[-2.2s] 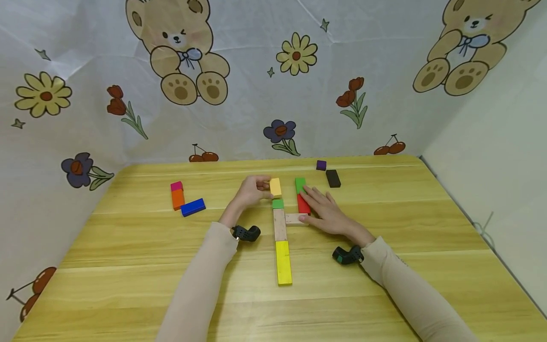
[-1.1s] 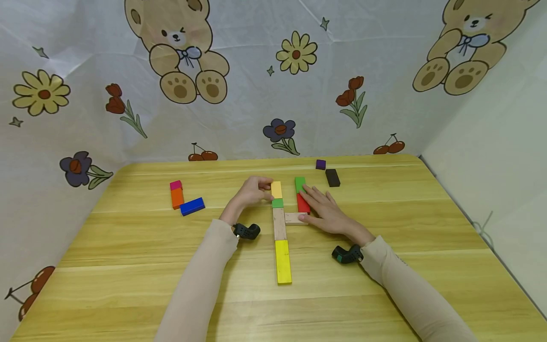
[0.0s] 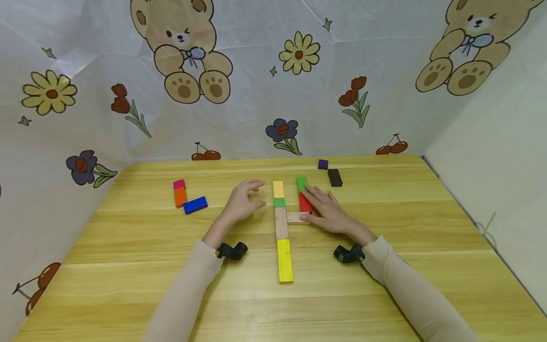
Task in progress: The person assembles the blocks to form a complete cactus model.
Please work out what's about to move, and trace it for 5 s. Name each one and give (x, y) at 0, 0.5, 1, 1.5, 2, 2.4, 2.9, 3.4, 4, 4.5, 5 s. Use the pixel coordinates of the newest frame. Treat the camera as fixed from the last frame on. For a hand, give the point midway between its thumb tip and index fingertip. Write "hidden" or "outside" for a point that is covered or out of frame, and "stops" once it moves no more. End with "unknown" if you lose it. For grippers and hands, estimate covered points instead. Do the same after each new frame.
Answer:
black rectangular block: (335, 178) (335, 178) (335, 178) (335, 178) (335, 178) (335, 178) (335, 178) (332, 178) (332, 180) (332, 180) (319, 167)
left hand: (269, 192) (236, 196) (206, 196) (248, 208) (284, 236) (284, 238) unknown

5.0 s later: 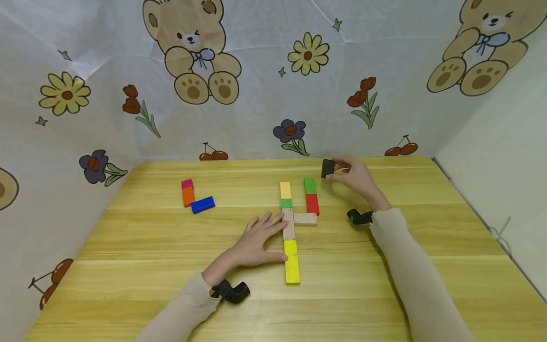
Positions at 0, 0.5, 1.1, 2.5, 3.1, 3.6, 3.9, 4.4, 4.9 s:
black rectangular block: (327, 168) (294, 162) (285, 169) (284, 175) stops
right hand: (332, 167) (298, 161) (288, 168) (289, 174) (289, 173) (289, 171) (298, 165) (332, 155) (337, 162)

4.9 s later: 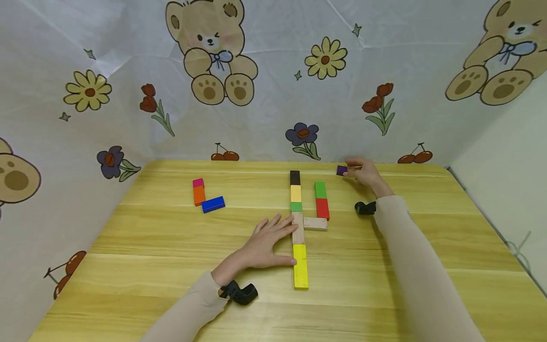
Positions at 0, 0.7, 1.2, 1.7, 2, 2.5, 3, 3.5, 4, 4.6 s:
small purple block: (342, 171) (342, 170) (340, 165) (313, 153) (300, 157) (295, 164) stops
right hand: (349, 167) (349, 170) (347, 165) (320, 153) (307, 155) (302, 162) (302, 165) (302, 166) (303, 165) (320, 162)

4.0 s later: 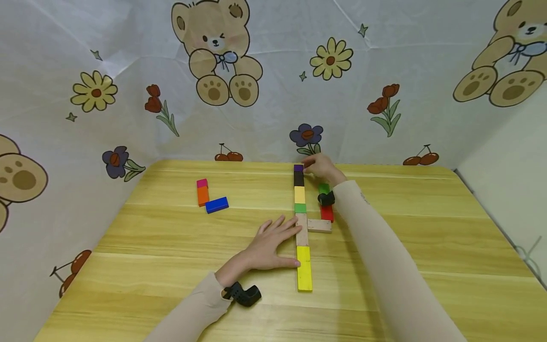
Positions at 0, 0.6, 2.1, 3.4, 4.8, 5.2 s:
right hand: (307, 166) (325, 163) unknown

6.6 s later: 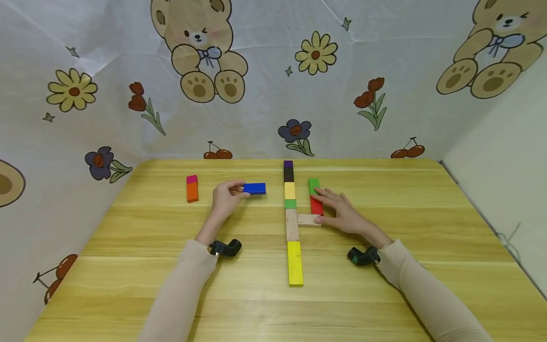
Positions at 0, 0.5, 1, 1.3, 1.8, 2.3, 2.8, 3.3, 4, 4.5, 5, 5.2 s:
blue rectangular block: (255, 189) (270, 194) stops
left hand: (250, 188) (267, 193) (269, 193) (270, 193) (270, 193) (271, 192) (251, 170) (194, 172) (194, 190) (198, 192) stops

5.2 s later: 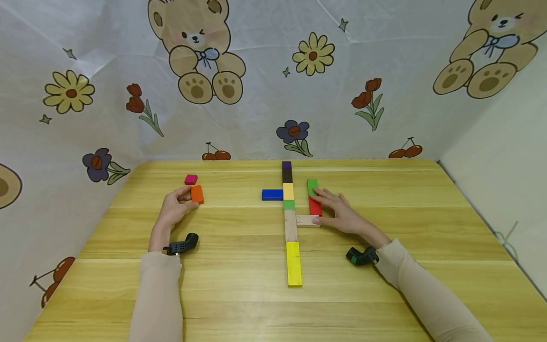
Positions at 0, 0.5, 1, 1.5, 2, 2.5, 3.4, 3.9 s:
orange rectangular block: (197, 194) (197, 193) (217, 179) (254, 178) (259, 181) (261, 182) stops
left hand: (196, 195) (196, 194) (217, 179) (253, 179) (260, 182) (261, 183) stops

